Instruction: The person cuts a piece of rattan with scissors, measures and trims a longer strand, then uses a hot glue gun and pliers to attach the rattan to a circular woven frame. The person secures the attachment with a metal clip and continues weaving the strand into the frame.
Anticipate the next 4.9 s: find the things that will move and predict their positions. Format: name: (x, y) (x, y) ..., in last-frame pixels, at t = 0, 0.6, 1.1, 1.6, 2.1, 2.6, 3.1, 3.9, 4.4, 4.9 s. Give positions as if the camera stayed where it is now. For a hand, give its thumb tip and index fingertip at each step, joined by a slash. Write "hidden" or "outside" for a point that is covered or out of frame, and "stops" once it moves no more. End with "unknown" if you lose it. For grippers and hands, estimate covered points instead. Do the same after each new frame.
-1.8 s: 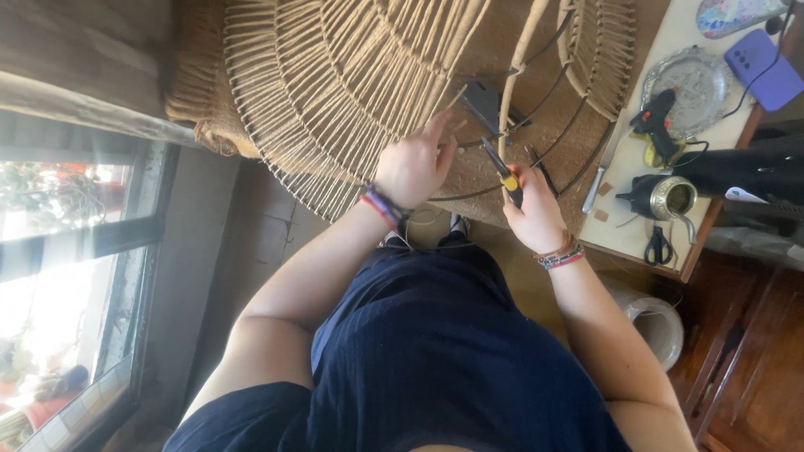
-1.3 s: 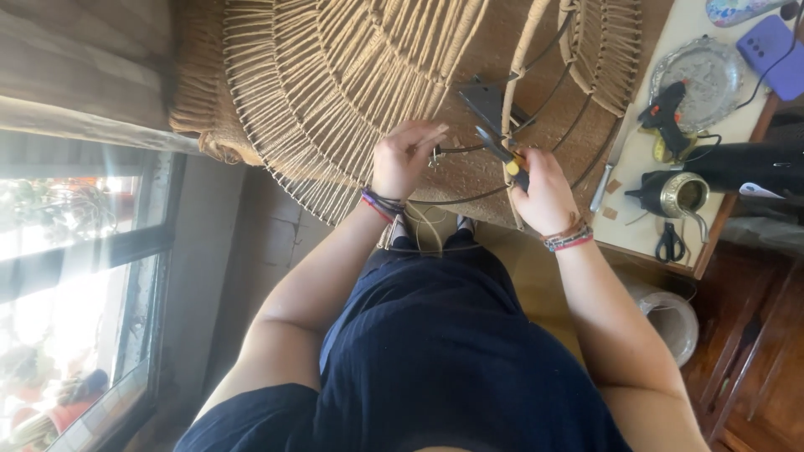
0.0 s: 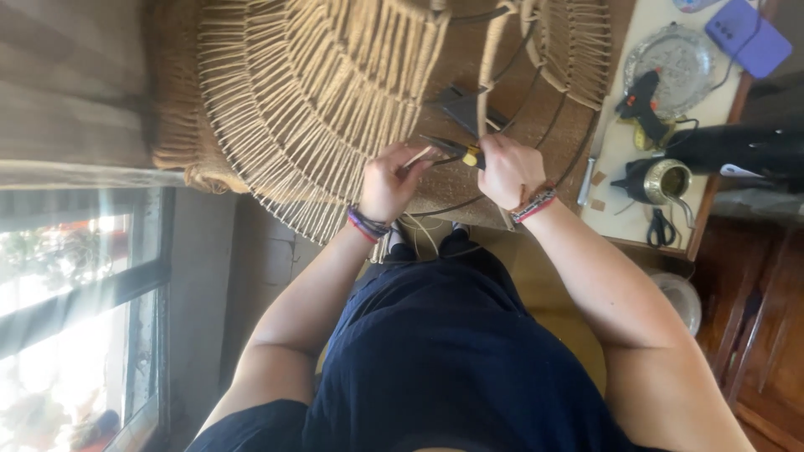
yellow-and-black needle-nose pliers: (471, 157) (536, 187) (542, 149) stops
black hot glue gun with orange tip: (641, 104) (641, 104) (641, 104) (641, 104) (641, 104) (641, 104) (641, 97) (653, 93) (714, 53) (670, 160)
long tan rattan strand: hidden hidden hidden hidden (470, 120) (486, 132) (485, 129) (483, 126) (477, 130) (475, 136)
short tan rattan strand end: (417, 156) (410, 152) (432, 136) stops
left hand: (432, 160)/(433, 154) (429, 146)/(427, 153) (421, 135)/(416, 139) (439, 91)/(443, 99) (498, 156)/(497, 143) (508, 149)/(507, 156) (506, 139)/(507, 139) (517, 148)/(516, 138) (509, 155)/(509, 144) (504, 169)/(503, 157)
right hand: (486, 160)/(480, 150) (534, 203)/(547, 197) (549, 155)/(559, 136) (467, 122)/(465, 104) (482, 150)/(476, 156) (556, 185)/(553, 180) (643, 113)/(647, 114) (636, 108)/(654, 106) (684, 62)/(700, 77) (646, 175)/(634, 167)

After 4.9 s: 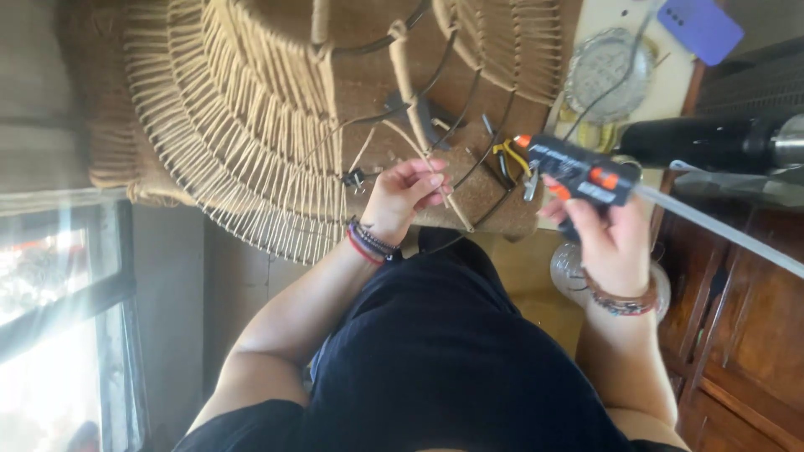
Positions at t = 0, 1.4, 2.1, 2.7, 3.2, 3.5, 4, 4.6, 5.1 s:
black hot glue gun with orange tip: (580, 178) (422, 226) (410, 224) (501, 219) (487, 210) (484, 208) (484, 209) (493, 208) (492, 215)
long tan rattan strand: (412, 142) (409, 131) (409, 136) (411, 159) (416, 155) stops
left hand: (442, 176)/(443, 162) (462, 196)/(446, 179) (442, 186)/(441, 185) (420, 190)/(427, 160) (436, 184)/(433, 173) stops
right hand: (568, 188)/(558, 177) (433, 226)/(450, 246) (423, 227)/(434, 236) (512, 230)/(496, 225) (505, 219)/(496, 208) (502, 215)/(500, 205) (498, 213)/(498, 206) (507, 214)/(508, 193) (502, 219)/(498, 216)

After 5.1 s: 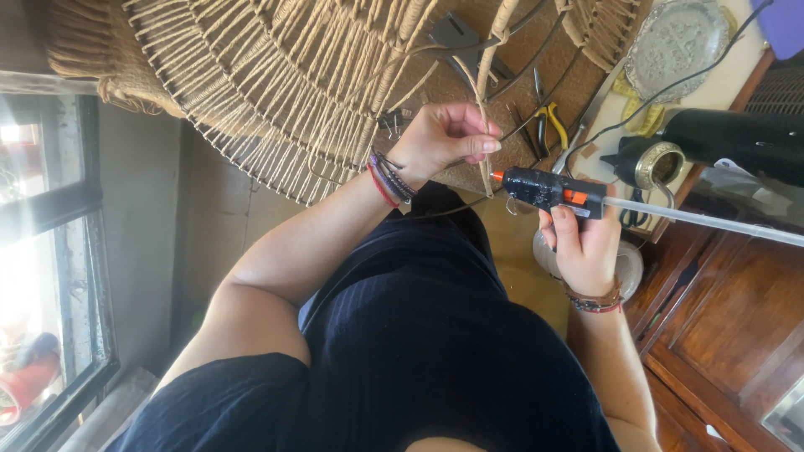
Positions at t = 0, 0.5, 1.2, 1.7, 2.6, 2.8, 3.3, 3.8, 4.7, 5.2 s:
black hot glue gun with orange tip: (555, 195) (551, 195) (649, 59) (648, 76) stops
long tan rattan strand: (480, 105) (483, 105) (467, 95) (472, 104) (462, 83) (437, 69) (418, 63) stops
short tan rattan strand end: (418, 84) (418, 84) (418, 84) (418, 84) (397, 106) (387, 120) (391, 117) (398, 119) stops
left hand: (500, 145)/(495, 133) (502, 142)/(497, 129) (491, 133)/(482, 119) (490, 134)/(461, 131) (395, 110)/(395, 106) (386, 126)/(388, 128) (396, 128)/(393, 108) (398, 127)/(399, 112) stops
right hand: (561, 200)/(554, 195) (556, 203)/(558, 198) (665, 85)/(676, 75) (490, 123)/(480, 125) (461, 97)/(462, 93) (429, 85)/(429, 79) (416, 73)/(417, 70) (423, 75)/(422, 69) (419, 76)/(422, 71) (416, 75)/(418, 73)

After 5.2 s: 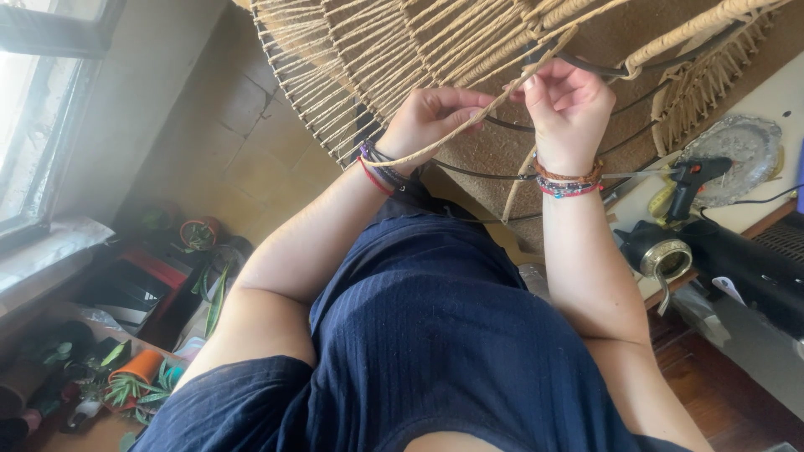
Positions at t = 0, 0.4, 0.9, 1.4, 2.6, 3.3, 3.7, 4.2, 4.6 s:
yellow-and-black needle-nose pliers: hidden hidden hidden hidden (612, 170) (611, 184) (606, 190) (543, 152) (538, 147)
long tan rattan strand: (535, 69) (528, 73) (526, 73) (528, 73) (508, 76) (519, 73) (523, 77) stops
left hand: (481, 112)/(493, 103) (484, 111)/(494, 103) (485, 113)/(494, 104) (493, 113)/(495, 112) (491, 104)/(485, 103) (495, 104)/(486, 101) (495, 108)/(491, 109) (505, 103)/(497, 103) (501, 105)/(492, 107)
right hand: (528, 75)/(530, 73) (521, 80)/(519, 79) (502, 92)/(504, 95) (499, 93)/(503, 99) (597, 185)/(590, 191) (589, 200)/(597, 205) (577, 199)/(586, 179) (537, 172)/(535, 137) (536, 161)/(533, 136)

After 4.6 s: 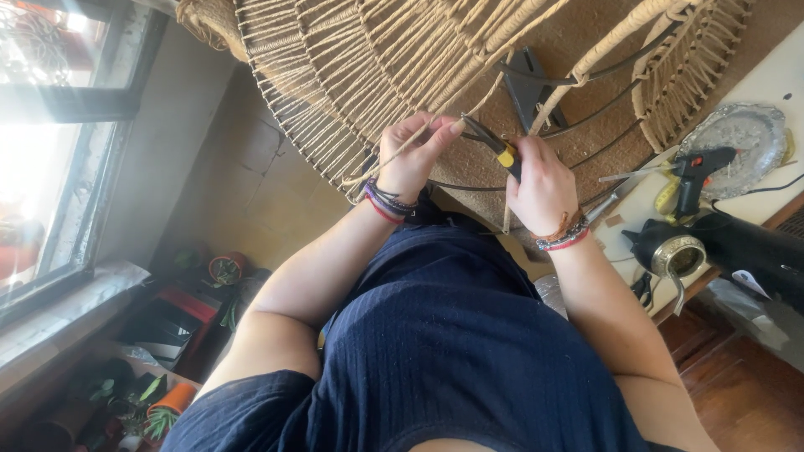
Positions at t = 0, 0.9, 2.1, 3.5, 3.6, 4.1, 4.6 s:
yellow-and-black needle-nose pliers: (506, 157) (514, 156) (523, 155) (509, 154) stops
left hand: (469, 122)/(461, 125) (468, 114)/(463, 118) (474, 127)/(468, 128) (470, 135)/(466, 138) (468, 134)/(463, 138) (422, 119)/(417, 129) (415, 125)/(419, 127)

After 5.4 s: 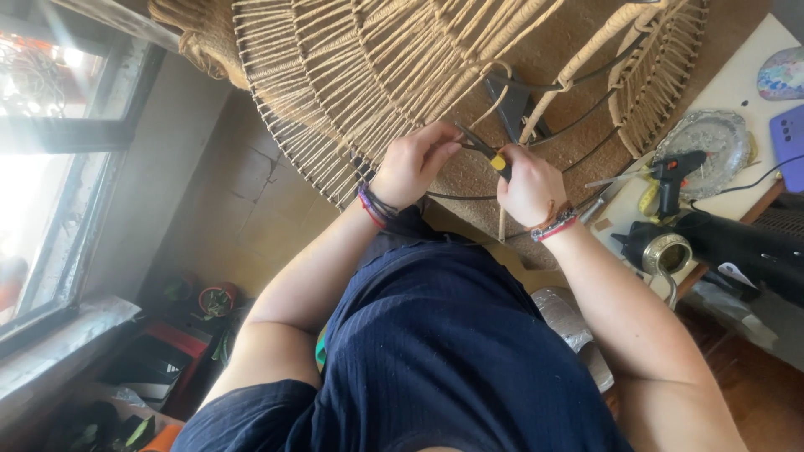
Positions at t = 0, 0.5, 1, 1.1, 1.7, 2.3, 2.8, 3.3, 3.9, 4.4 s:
yellow-and-black needle-nose pliers: (499, 162) (495, 164) (498, 157) (499, 158) (491, 159) (564, 202) (567, 179) stops
dark grey plier stapler: (513, 107) (513, 107) (513, 107) (513, 107) (513, 107) (513, 107) (521, 110) (559, 151) (509, 166) (481, 161)
long tan rattan strand: (494, 105) (491, 106) (492, 99) (494, 102) (493, 103) (475, 108) (483, 108) (486, 108) (476, 111) (475, 103)
left hand: (460, 145)/(460, 140) (459, 141)/(454, 149) (458, 140)/(461, 136) (459, 140)/(465, 134) (458, 140)/(458, 145) (461, 143)/(457, 126) (464, 139)/(460, 139) (460, 137)/(462, 139) (451, 136)/(454, 141) (440, 133)/(445, 141)
right hand: (506, 174)/(500, 159) (504, 177)/(499, 157) (506, 171)/(504, 152) (508, 174)/(503, 150) (496, 176)/(494, 153) (537, 211)/(557, 215) (516, 145)/(543, 123) (545, 185)/(573, 177) (481, 204)/(496, 195) (475, 181)/(487, 165)

